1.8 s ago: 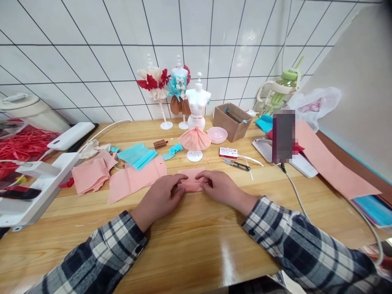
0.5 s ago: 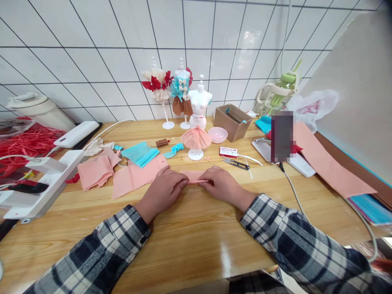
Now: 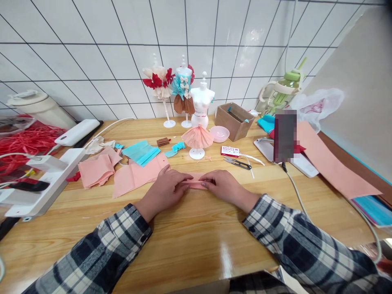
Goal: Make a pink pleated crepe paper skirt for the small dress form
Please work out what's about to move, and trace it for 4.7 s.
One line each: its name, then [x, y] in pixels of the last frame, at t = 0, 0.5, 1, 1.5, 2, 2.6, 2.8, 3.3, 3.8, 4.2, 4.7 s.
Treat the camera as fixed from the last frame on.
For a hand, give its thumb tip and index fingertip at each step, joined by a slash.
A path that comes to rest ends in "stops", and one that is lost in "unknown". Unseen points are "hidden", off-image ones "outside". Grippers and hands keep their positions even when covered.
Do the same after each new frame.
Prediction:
folded pink crepe paper strip: [195, 181] [195, 180] [195, 182] [195, 183] [194, 182] [192, 180] [194, 183] [192, 187] [191, 203] [187, 195] [175, 185]
black thread snips: [239, 163] [239, 163] [239, 163] [239, 163] [239, 163] [239, 163] [239, 163] [239, 163] [239, 163] [239, 163] [233, 159]
left hand: [188, 185]/[192, 180] [189, 181]/[190, 175] [190, 185]/[192, 188] [189, 183]/[192, 183] [191, 180]/[192, 179] [195, 187]/[192, 178] [192, 184]/[193, 186] [192, 189]/[193, 177] [191, 203]/[187, 205] [192, 198]/[195, 194] [187, 190]/[181, 198]
right hand: [203, 184]/[198, 184] [203, 183]/[202, 182] [198, 192]/[200, 183] [203, 185]/[201, 187] [202, 181]/[203, 179] [202, 182]/[203, 183] [201, 184]/[199, 181] [201, 184]/[199, 184] [202, 211]/[187, 212] [197, 192]/[195, 192] [229, 163]/[231, 165]

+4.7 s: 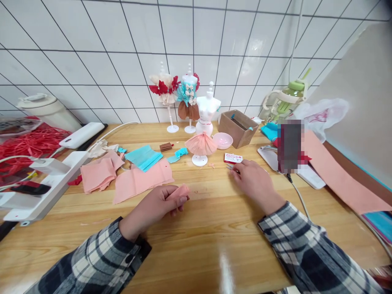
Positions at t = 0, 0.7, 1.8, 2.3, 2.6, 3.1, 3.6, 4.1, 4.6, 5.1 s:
folded pink crepe paper strip: [178, 194] [182, 194] [204, 169] [190, 180] [180, 181] [184, 186] [187, 190] [193, 197] [186, 199] [190, 200]
black thread snips: [236, 167] [229, 173] [233, 184] [223, 189] [217, 186] [203, 192] [220, 189] [217, 195] [206, 195] [203, 196]
left hand: [190, 199]/[183, 207] [193, 196]/[193, 204] [173, 177]/[172, 187] [202, 187]/[206, 186] [196, 183]/[197, 183] [198, 182]/[199, 186] [203, 186]/[206, 184] [203, 203]/[205, 202] [195, 186]/[195, 192] [200, 188]/[199, 200]
right hand: [232, 171]/[234, 173] [225, 175]/[224, 175] [218, 178]/[221, 184] [207, 185]/[210, 191] [208, 184]/[207, 190] [200, 196]/[200, 202] [203, 188]/[205, 186] [199, 201]/[203, 204] [207, 192]/[204, 199] [202, 197]/[202, 203]

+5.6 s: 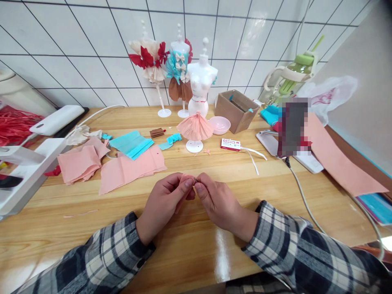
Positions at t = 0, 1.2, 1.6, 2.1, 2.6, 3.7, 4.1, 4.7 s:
folded pink crepe paper strip: [184, 186] [182, 182] [180, 182] [182, 184] [182, 185] [180, 194] [182, 181] [184, 184]
black thread snips: [196, 185] [194, 186] [195, 190] [194, 191] [194, 192] [191, 201] [194, 190] [194, 190]
left hand: [193, 179]/[194, 191] [191, 183]/[187, 193] [187, 184]/[182, 194] [189, 186]/[183, 195] [190, 187]/[185, 197] [187, 199]/[184, 205] [186, 182]/[182, 192] [190, 184]/[183, 197]
right hand: [196, 185]/[195, 192] [193, 189]/[193, 197] [193, 193]/[193, 201] [192, 196]/[198, 204] [193, 195]/[197, 204] [190, 205]/[202, 212] [193, 193]/[201, 205] [193, 193]/[199, 203]

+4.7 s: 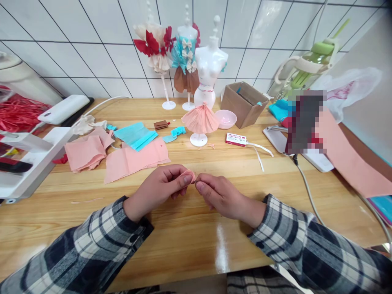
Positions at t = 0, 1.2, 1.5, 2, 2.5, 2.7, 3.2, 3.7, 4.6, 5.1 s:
folded pink crepe paper strip: [188, 176] [187, 175] [188, 172] [189, 172] [188, 177] [187, 176] [192, 183] [185, 172] [191, 176] [189, 175]
black thread snips: [197, 182] [199, 179] [199, 177] [199, 177] [201, 178] [208, 173] [215, 178] [202, 176] [202, 179] [200, 180]
left hand: [194, 176]/[186, 189] [196, 179]/[193, 186] [196, 173]/[194, 182] [196, 174]/[196, 182] [195, 174]/[194, 184] [195, 175]/[191, 185] [201, 182]/[195, 192] [188, 170]/[190, 178] [196, 177]/[196, 187] [195, 177]/[194, 187]
right hand: [196, 185]/[202, 196] [198, 181]/[205, 194] [197, 179]/[202, 192] [197, 178]/[202, 190] [200, 179]/[205, 192] [206, 178]/[203, 181] [200, 185]/[202, 187] [203, 179]/[202, 189] [199, 180]/[202, 193] [200, 180]/[201, 194]

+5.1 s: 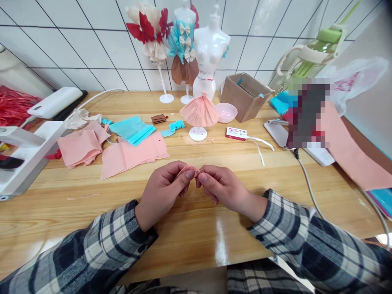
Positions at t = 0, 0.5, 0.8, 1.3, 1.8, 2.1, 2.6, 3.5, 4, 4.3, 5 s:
folded pink crepe paper strip: [187, 170] [189, 171] [193, 172] [180, 183] [182, 186] stops
black thread snips: [200, 174] [213, 168] [214, 168] [207, 168] [204, 173] [205, 174] [204, 175] [198, 170] [198, 169] [198, 169] [203, 175]
left hand: [195, 171]/[193, 181] [197, 172]/[196, 181] [202, 176]/[200, 177] [190, 166]/[188, 172] [195, 170]/[192, 176] [196, 172]/[194, 178] [197, 174]/[194, 179] [195, 167]/[191, 172] [197, 167]/[191, 171] [194, 168]/[191, 172] [200, 175]/[195, 180]
right hand: [199, 175]/[200, 188] [199, 173]/[200, 173] [203, 173]/[206, 176] [202, 171]/[206, 181] [199, 174]/[204, 187] [199, 176]/[203, 188] [199, 178]/[202, 189] [194, 174]/[200, 186] [194, 171]/[199, 186] [193, 173]/[197, 184] [198, 176]/[206, 191]

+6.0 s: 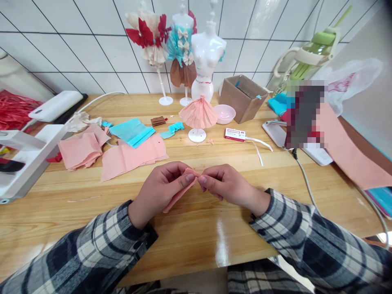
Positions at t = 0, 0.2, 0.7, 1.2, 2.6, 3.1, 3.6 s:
folded pink crepe paper strip: [180, 192] [181, 192] [186, 195] [187, 195] [184, 186] stops
left hand: [197, 175]/[194, 180] [196, 171]/[194, 177] [198, 172]/[193, 176] [198, 172]/[193, 176] [194, 181]/[189, 185] [195, 182]/[190, 183] [196, 183]/[190, 185]

